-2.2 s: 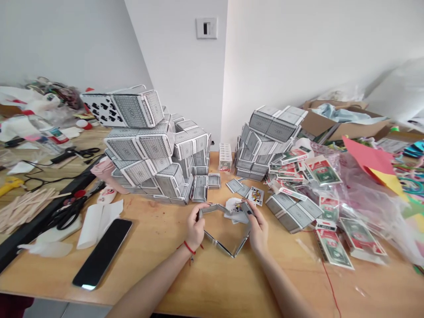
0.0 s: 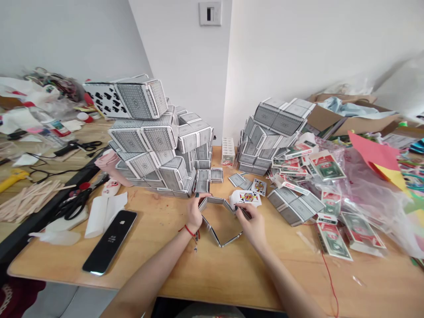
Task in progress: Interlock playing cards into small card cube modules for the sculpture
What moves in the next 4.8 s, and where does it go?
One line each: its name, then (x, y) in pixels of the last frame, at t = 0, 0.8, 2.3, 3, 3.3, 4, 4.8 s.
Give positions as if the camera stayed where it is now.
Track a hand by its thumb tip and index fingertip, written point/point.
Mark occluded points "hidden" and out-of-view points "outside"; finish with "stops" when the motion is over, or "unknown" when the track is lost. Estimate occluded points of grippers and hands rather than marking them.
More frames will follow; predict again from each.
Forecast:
heart-shaped ring of interlocked cards: (221, 221) (223, 223) (231, 231) (233, 226) stops
left hand: (201, 199)/(211, 197) (203, 196)/(214, 200) (223, 213)/(227, 209) (220, 214)/(224, 209) stops
right hand: (238, 210)/(234, 208) (237, 217)/(228, 220) (248, 213)/(241, 207) (250, 202)/(244, 199) (250, 202)/(244, 200) (251, 201)/(245, 200) (248, 202)/(241, 202)

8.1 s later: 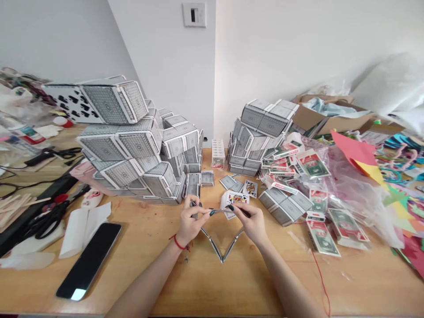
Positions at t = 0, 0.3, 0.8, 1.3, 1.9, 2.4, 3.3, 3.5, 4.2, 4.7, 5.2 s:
left hand: (209, 212)/(211, 213) (209, 211)/(211, 212) (212, 214)/(214, 215) (213, 217)/(214, 217) (212, 216)/(214, 215) (214, 216)/(210, 198) (212, 218)/(212, 189) (215, 214)/(212, 187) (207, 202)/(213, 194) (196, 204)/(209, 202) (195, 201)/(209, 204)
right hand: (232, 208)/(228, 209) (233, 208)/(229, 210) (233, 209)/(227, 206) (234, 207)/(230, 214) (232, 208)/(226, 203) (234, 204)/(227, 203) (235, 211)/(228, 203) (236, 209)/(226, 203) (243, 200)/(232, 198) (234, 209)/(227, 204) (233, 206)/(228, 207)

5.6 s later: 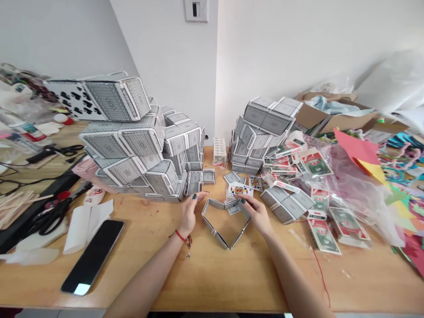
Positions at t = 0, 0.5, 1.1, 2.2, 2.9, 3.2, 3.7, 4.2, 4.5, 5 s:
heart-shaped ring of interlocked cards: (226, 223) (228, 225) (226, 227) (230, 229) (231, 229) (232, 229) (232, 228) (232, 227) (234, 223) (230, 219)
left hand: (196, 198)/(206, 195) (225, 207)/(225, 207) (226, 208)/(228, 207) (227, 207)/(231, 208) (230, 209)/(231, 210) (231, 209)/(232, 211) (231, 209)/(232, 211) (233, 213)/(235, 206) (217, 208)/(221, 196) (210, 204)/(220, 197)
right hand: (243, 202)/(237, 198) (243, 207)/(236, 200) (244, 210)/(233, 206) (241, 211)/(235, 202) (242, 216)/(237, 205) (243, 214)/(236, 204) (243, 214)/(237, 205) (246, 210)/(239, 206) (250, 205)/(245, 199) (244, 207)/(232, 198)

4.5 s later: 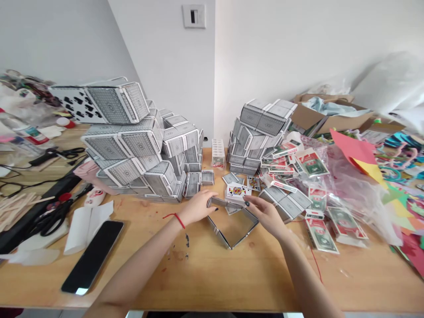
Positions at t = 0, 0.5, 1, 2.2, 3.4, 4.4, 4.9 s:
left hand: (215, 208)/(219, 196) (209, 204)/(219, 198) (205, 194)/(217, 200) (201, 198)/(213, 200) (201, 197)/(214, 203) (205, 197)/(217, 206) (204, 195)/(216, 203)
right hand: (248, 205)/(243, 199) (241, 207)/(230, 198) (241, 197)/(232, 202) (252, 199)/(234, 201) unknown

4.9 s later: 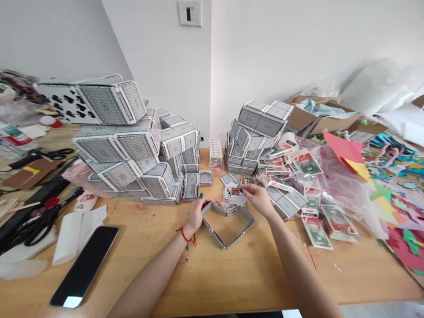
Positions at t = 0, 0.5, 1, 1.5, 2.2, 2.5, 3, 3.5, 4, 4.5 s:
folded strip of gray-backed cards: (202, 178) (202, 178) (202, 178) (203, 179) (228, 180) (231, 189) (222, 185) (228, 176) (231, 189) (239, 182)
left hand: (203, 197)/(215, 204) (203, 197)/(215, 204) (203, 198)/(215, 204) (203, 197)/(214, 204) (203, 197)/(215, 204) (204, 198)/(215, 204) (203, 197)/(215, 203) (202, 200)/(214, 204) (204, 203)/(214, 200) (216, 229)/(217, 202)
right hand: (243, 191)/(237, 189) (238, 198)/(234, 190) (216, 185)/(212, 181) (209, 182)/(207, 186) (234, 162)/(233, 168) (234, 169)/(232, 171) (224, 195)/(218, 179) (231, 185)/(227, 169) (236, 201)/(228, 181) (248, 193)/(241, 173)

